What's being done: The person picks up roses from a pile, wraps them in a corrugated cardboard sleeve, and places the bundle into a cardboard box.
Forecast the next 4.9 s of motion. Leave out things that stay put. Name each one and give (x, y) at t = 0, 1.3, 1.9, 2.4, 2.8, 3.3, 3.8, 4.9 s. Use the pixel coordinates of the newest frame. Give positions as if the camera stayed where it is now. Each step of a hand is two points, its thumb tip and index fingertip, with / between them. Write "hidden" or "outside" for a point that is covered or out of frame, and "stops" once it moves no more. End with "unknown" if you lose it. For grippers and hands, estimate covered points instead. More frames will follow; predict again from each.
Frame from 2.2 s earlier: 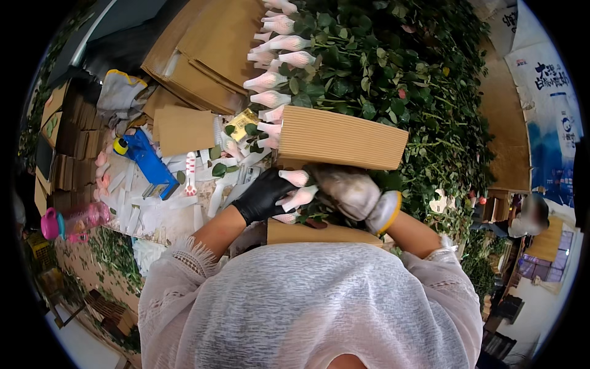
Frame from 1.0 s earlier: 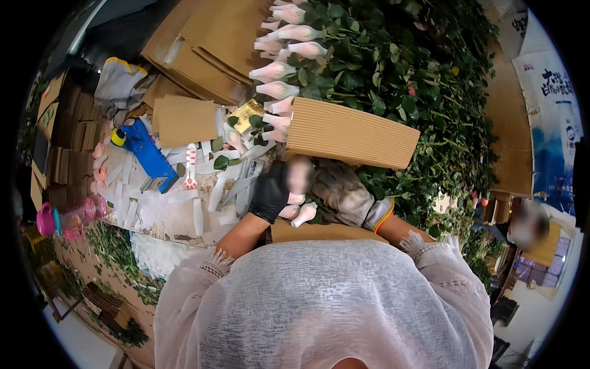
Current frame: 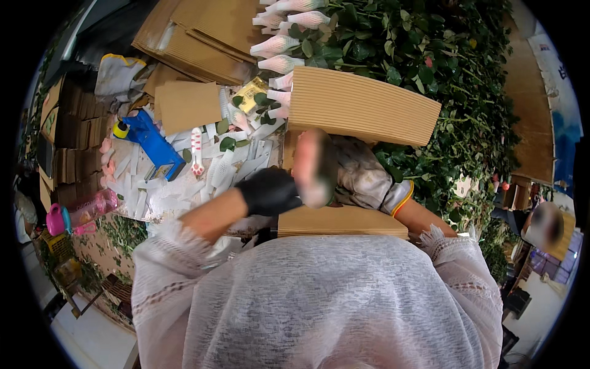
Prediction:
left hand: (298, 204)/(285, 201) (306, 189)/(309, 173) (305, 169)/(308, 156) (300, 172)/(304, 152) (302, 169)/(302, 150) (302, 171)/(308, 145) (302, 172)/(312, 147) (302, 188)/(307, 163)
right hand: (337, 183)/(327, 163) (350, 180)/(335, 159) (353, 161)/(354, 151) (328, 145)/(333, 137) (329, 150)/(325, 141) (322, 182)/(327, 175) (326, 181)/(330, 178) (333, 191)/(332, 188)

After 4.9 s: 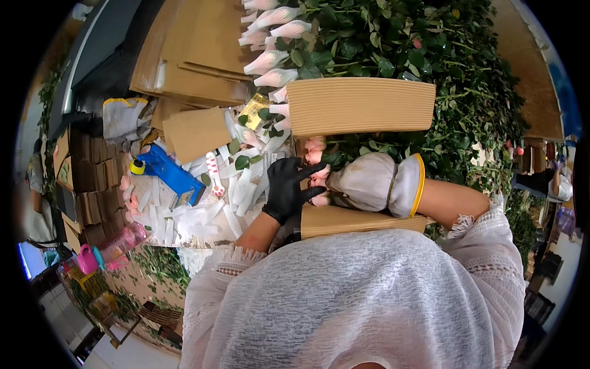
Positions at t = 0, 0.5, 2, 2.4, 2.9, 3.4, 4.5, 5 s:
bunch of pink roses: (318, 173) (320, 173) (321, 170) (319, 171) (329, 159) (318, 174) hidden hidden
large cardboard sheet: hidden hidden hidden hidden (216, 9) hidden (362, 171) (335, 212)
small cardboard piece: (199, 134) (199, 134) (199, 134) (199, 134) (199, 134) (199, 134) (199, 134) (174, 127)
left hand: (321, 191)/(322, 166) (322, 193)/(322, 167) (324, 187)/(320, 166) (324, 186)/(325, 166) (337, 183)/(338, 162) (292, 204)/(294, 186) (335, 200)/(337, 149) (333, 187)/(329, 144)
right hand: (351, 189)/(349, 187) (356, 193)/(353, 189) (364, 146)/(368, 140) (347, 142)/(334, 119) (215, 65)/(225, 45) (548, 138)/(544, 59) (340, 148)/(326, 122) (187, 162)/(196, 161)

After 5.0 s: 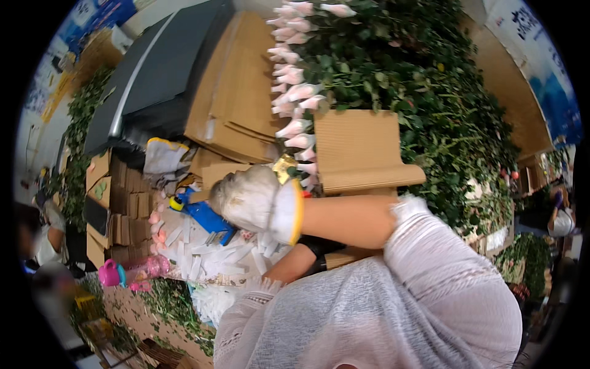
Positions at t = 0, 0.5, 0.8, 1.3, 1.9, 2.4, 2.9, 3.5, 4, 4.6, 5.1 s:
corrugated cardboard sleeve: (364, 166) (364, 166) (364, 166) (364, 166) (364, 166) (347, 160) (386, 156) (386, 156) (383, 129) (365, 168) (365, 168)
large cardboard sheet: (348, 256) (392, 237) (367, 227) (378, 190) (349, 234) (376, 220) (378, 226) (369, 216) (368, 210) (374, 214) (386, 230)
small cardboard piece: (221, 173) (372, 219) (448, 229) (358, 216) (347, 220) (339, 211) (349, 226) (342, 223) (339, 219) (338, 216) hidden
pink rose: hidden hidden hidden hidden hidden hidden hidden hidden (411, 28) (356, 57) (356, 218)
pink rose: hidden hidden hidden hidden hidden hidden hidden hidden (504, 18) (378, 150) (378, 150)
left hand: (346, 234)/(342, 197) (344, 240)/(338, 206) (342, 245)/(339, 204) (340, 243)/(336, 198) (340, 244)/(349, 213) (334, 248)/(345, 214) (330, 245)/(338, 219) (329, 234)/(336, 218) (327, 167)/(339, 183) (331, 238)/(336, 223) (326, 245)/(331, 213)
right hand: (230, 204)/(237, 204) (392, 220)/(386, 223) (462, 210)/(450, 210) (366, 219)/(369, 227) (358, 225)/(357, 216) (369, 187)/(357, 171) (407, 173)/(400, 147) (405, 123)/(402, 118) (486, 100)/(491, 78) (425, 111)/(430, 100) (435, 216)/(427, 200)

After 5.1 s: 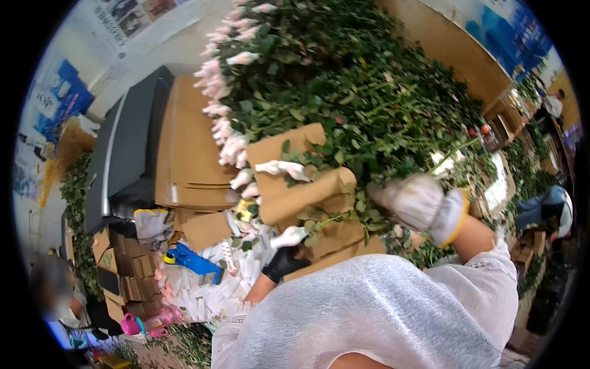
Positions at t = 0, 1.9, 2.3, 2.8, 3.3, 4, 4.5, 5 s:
pink rose: (290, 237) (307, 233) (308, 241) (310, 251) (301, 249) (295, 242) (303, 255) (306, 257)
pink rose: (295, 171) (294, 209) (305, 225) (303, 233) (305, 225) (306, 224) (309, 237) (311, 235)
left hand: (306, 263)/(302, 233) (299, 235)/(301, 227) (297, 227)/(301, 221) (267, 247)/(268, 240) (294, 262)/(285, 263) (317, 241)/(310, 237) (317, 255)/(318, 244) (318, 261)/(318, 250)
right hand: (387, 208)/(372, 196) (396, 202)/(382, 189) (330, 237)/(310, 218) (333, 241)/(319, 226) (334, 235)/(325, 225) (327, 243)/(325, 227) (326, 234)/(316, 228) (332, 229)/(324, 222)

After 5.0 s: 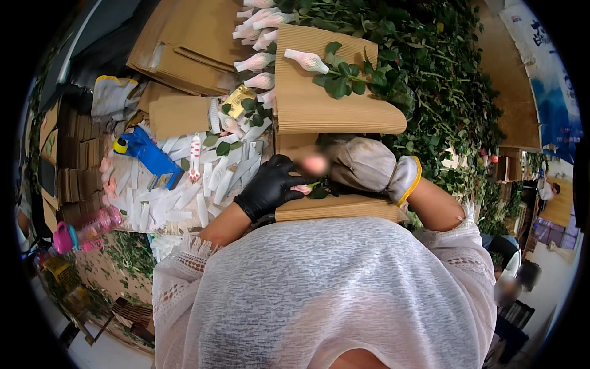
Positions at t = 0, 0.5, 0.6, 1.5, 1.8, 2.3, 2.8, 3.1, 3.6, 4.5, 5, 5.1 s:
pink rose: (301, 189) (298, 190) (298, 189) (297, 192) (298, 191) (290, 191) (286, 190) (288, 189) (293, 189) hidden hidden hidden
pink rose: (313, 164) (307, 161) (304, 155) (299, 177) (304, 175) (291, 180) (288, 182) (290, 180) (293, 178) hidden hidden hidden
pink rose: hidden hidden hidden hidden hidden hidden hidden hidden (337, 31) (299, 187) stops
pink rose: hidden hidden hidden hidden hidden hidden hidden hidden hidden outside (307, 69) (325, 33)
left hand: (303, 196)/(308, 183) (301, 196)/(308, 180) (301, 197)/(309, 180) (297, 198)/(307, 186) (293, 198)/(306, 178) (291, 201)/(298, 175) (285, 197)/(294, 175) (285, 195)/(295, 175) (294, 185)/(297, 173) (299, 196)/(302, 176) stops
right hand: (339, 168)/(333, 155) (323, 171)/(321, 168) (319, 167)/(318, 165) (338, 174)/(332, 166) (329, 172)/(325, 164) (355, 134)/(348, 107) (365, 98)/(363, 93) (333, 23)/(332, 14) (442, 79)/(439, 56) (455, 14)/(453, 14) (346, 64)/(332, 44) (363, 41)/(353, 25)

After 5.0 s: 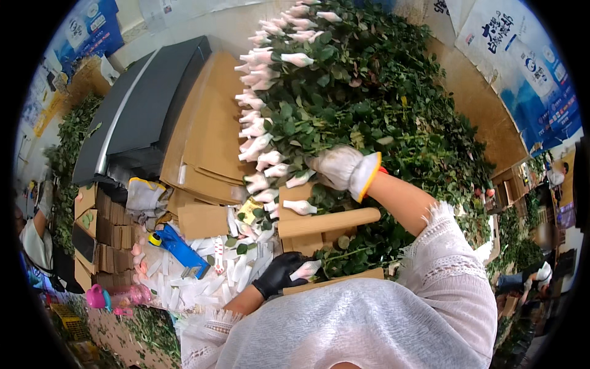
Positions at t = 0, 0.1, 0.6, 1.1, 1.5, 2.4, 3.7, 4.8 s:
pink rose: (306, 270) (306, 271) (302, 273) (302, 265) (307, 263) (302, 250) (302, 250) hidden
pink rose: (299, 180) (305, 151) hidden hidden hidden hidden hidden hidden
bunch of netted roses: hidden hidden (270, 126) (455, 56) (322, 85) (337, 111) (517, 123) (327, 263)
left hand: (308, 281)/(309, 261) (309, 282)/(310, 261) (303, 282)/(303, 266) (302, 279)/(303, 261) (308, 272)/(307, 261) (287, 144)/(293, 136) (283, 188)/(267, 169) (309, 266)/(313, 256)
right hand: (328, 170)/(315, 154) (334, 150)/(326, 137) (291, 137)/(285, 128) (430, 4)/outside (341, 120)/(342, 94) (353, 125)/(348, 101) (534, 71)/(525, 45) (344, 270)/(327, 247)

